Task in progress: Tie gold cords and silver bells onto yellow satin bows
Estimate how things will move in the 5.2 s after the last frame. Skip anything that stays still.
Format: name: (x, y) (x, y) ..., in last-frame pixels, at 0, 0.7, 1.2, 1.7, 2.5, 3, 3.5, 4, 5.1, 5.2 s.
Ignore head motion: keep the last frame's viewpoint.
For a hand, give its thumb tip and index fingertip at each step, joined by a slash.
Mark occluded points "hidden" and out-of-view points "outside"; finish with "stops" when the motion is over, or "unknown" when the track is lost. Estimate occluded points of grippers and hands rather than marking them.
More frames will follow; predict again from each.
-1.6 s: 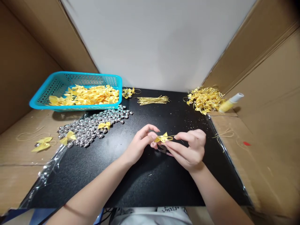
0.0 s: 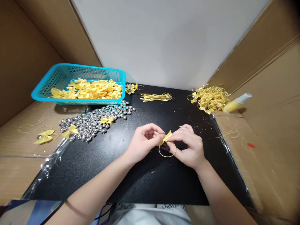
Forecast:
left hand: (166, 137)/(162, 136) (163, 136)/(164, 138) (163, 137)/(165, 138) (165, 143)/(165, 132) (164, 137)/(166, 139) (159, 135)/(159, 140) (158, 132)/(156, 141) (157, 131)/(155, 140) (154, 128)/(151, 139) (154, 128)/(150, 139)
right hand: (169, 141)/(168, 143) (168, 138)/(174, 142) (169, 137)/(169, 142) (174, 134)/(173, 140) (171, 137)/(171, 144) (172, 137)/(173, 144) (174, 135)/(174, 143) (174, 135)/(174, 143) (176, 134)/(177, 141) (175, 133)/(177, 141)

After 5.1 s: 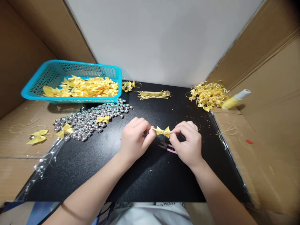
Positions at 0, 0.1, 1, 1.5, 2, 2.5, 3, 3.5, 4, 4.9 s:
yellow satin bow with gold cord loop and silver bell: (163, 132) (163, 132) (164, 134) (165, 133) (166, 135) (168, 136) (164, 138) (179, 158) (168, 134) (162, 133)
left hand: (151, 127)/(148, 138) (151, 126)/(148, 137) (162, 137)/(163, 137) (163, 136)/(163, 136) (164, 138)/(165, 139) (165, 141)/(166, 142) (167, 146)/(167, 135) (178, 161)/(176, 158) (164, 133)/(162, 134) (161, 129)/(159, 140)
right hand: (173, 132)/(175, 140) (173, 131)/(175, 140) (169, 135)/(169, 141) (168, 136)/(168, 142) (167, 143)/(167, 145) (172, 142)/(172, 146) (175, 137)/(175, 143) (167, 136)/(168, 143) (174, 132)/(172, 125) (167, 131)/(169, 131)

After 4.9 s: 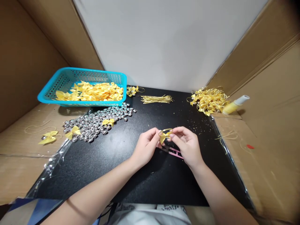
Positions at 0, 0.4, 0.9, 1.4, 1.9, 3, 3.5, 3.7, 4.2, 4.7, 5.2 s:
left hand: (163, 131)/(161, 143) (163, 133)/(160, 144) (163, 137)/(162, 138) (165, 136)/(165, 136) (165, 138)/(164, 140) (162, 134)/(160, 139) (161, 130)/(160, 143) (162, 132)/(159, 143) (162, 134)/(159, 143) (157, 134)/(153, 130) (164, 135)/(163, 141)
right hand: (169, 134)/(171, 134) (170, 132)/(172, 143) (172, 132)/(173, 143) (173, 132)/(173, 143) (172, 134)/(173, 143) (169, 134)/(172, 145) (170, 134)/(170, 143) (172, 134)/(170, 143) (171, 136)/(171, 144) (170, 136)/(172, 146) (169, 139)/(169, 147)

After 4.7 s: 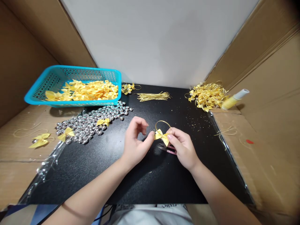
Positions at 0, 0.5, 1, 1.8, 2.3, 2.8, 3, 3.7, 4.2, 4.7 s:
yellow satin bow with gold cord loop and silver bell: (162, 137) (162, 137) (162, 136) (163, 138) (161, 138) (161, 135) (160, 133) (159, 134) (159, 134) (166, 142)
left hand: (154, 133)/(149, 130) (161, 134)/(160, 140) (161, 130)/(160, 139) (159, 132)/(158, 140) (160, 133)/(158, 141) (158, 134)/(162, 137) (156, 133)/(160, 135) (157, 130)/(150, 127) (157, 129)/(149, 128) (163, 138)/(165, 137)
right hand: (167, 135)/(169, 144) (167, 137)/(166, 147) (168, 138)/(168, 147) (170, 138)/(171, 147) (167, 139)/(166, 144) (165, 138)/(165, 140) (164, 137)/(164, 137) (165, 136)/(167, 141) (166, 137)/(166, 142) (176, 128)/(175, 133)

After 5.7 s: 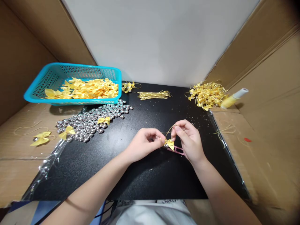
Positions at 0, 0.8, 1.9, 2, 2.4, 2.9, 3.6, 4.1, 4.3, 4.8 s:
yellow satin bow with gold cord loop and silver bell: (169, 143) (164, 134) (167, 133) (166, 133) (165, 131) (164, 131) (165, 134) (162, 131) (161, 133) (162, 135)
left hand: (166, 143)/(163, 145) (163, 135)/(163, 132) (161, 134)/(163, 133) (161, 134)/(163, 134) (162, 133)/(163, 130) (164, 131)/(162, 132) (165, 135)/(164, 134) (163, 132)/(160, 129) (163, 133)/(161, 128) (163, 135)/(162, 130)
right hand: (174, 127)/(174, 129) (174, 134)/(172, 138) (167, 132)/(165, 134) (168, 131)/(165, 134) (170, 128)/(168, 130) (171, 126)/(170, 128) (170, 127)/(169, 128) (167, 131)/(166, 131) (166, 132)/(162, 131) (165, 134)/(164, 136)

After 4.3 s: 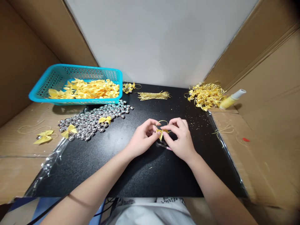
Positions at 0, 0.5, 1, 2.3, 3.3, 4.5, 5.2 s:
left hand: (163, 133)/(160, 127) (163, 134)/(162, 129) (162, 134)/(162, 132) (162, 135)/(159, 133) (162, 133)/(160, 130) (160, 131)/(158, 136) (162, 133)/(160, 136)
right hand: (165, 131)/(161, 130) (164, 133)/(163, 135) (164, 133)/(164, 136) (164, 131)/(164, 133) (169, 126)/(170, 132) (166, 130)/(164, 129) (165, 133)/(164, 136)

